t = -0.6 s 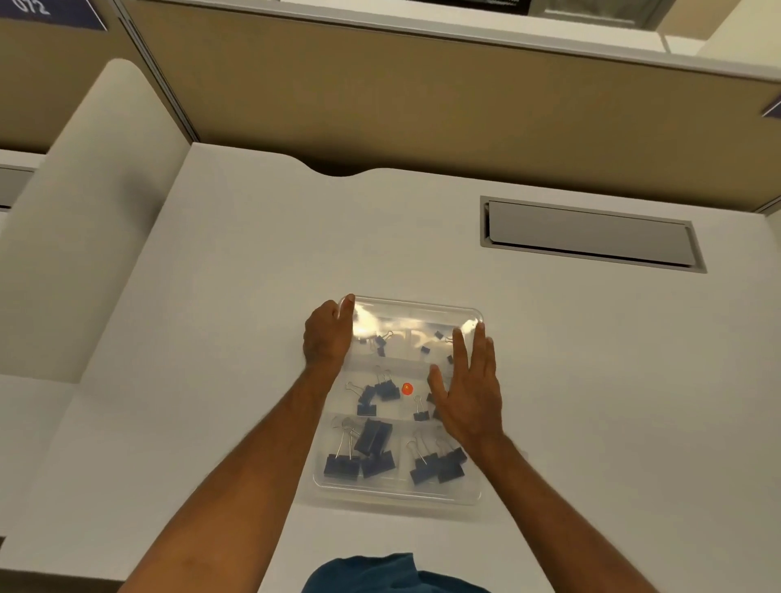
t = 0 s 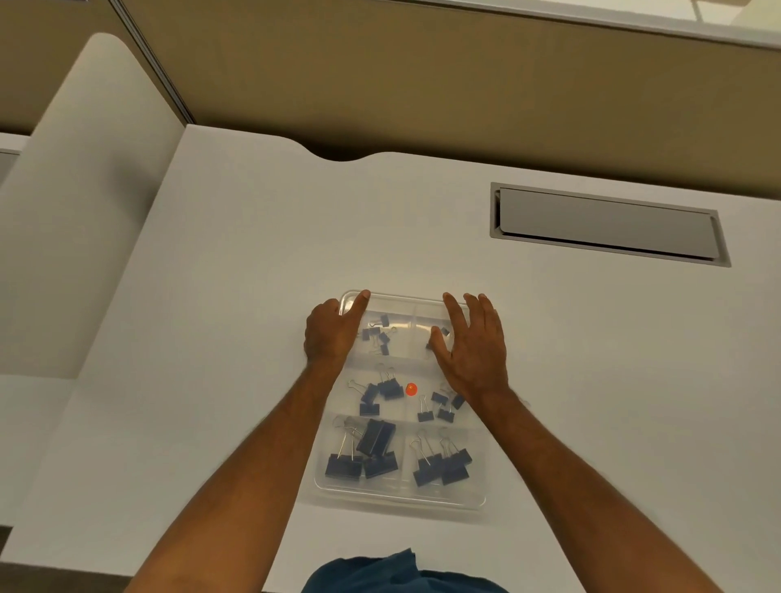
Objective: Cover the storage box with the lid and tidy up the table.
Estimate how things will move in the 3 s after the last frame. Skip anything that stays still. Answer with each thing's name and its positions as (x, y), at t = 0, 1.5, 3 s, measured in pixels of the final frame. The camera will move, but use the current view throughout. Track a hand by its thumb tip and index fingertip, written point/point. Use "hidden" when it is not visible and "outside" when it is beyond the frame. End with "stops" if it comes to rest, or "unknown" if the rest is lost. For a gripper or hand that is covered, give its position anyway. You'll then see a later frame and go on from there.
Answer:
left hand: (360, 292)/(347, 315) (364, 300)/(348, 325) (366, 404)/(332, 384)
right hand: (432, 331)/(451, 299) (412, 456)/(431, 402) (429, 458)/(445, 406)

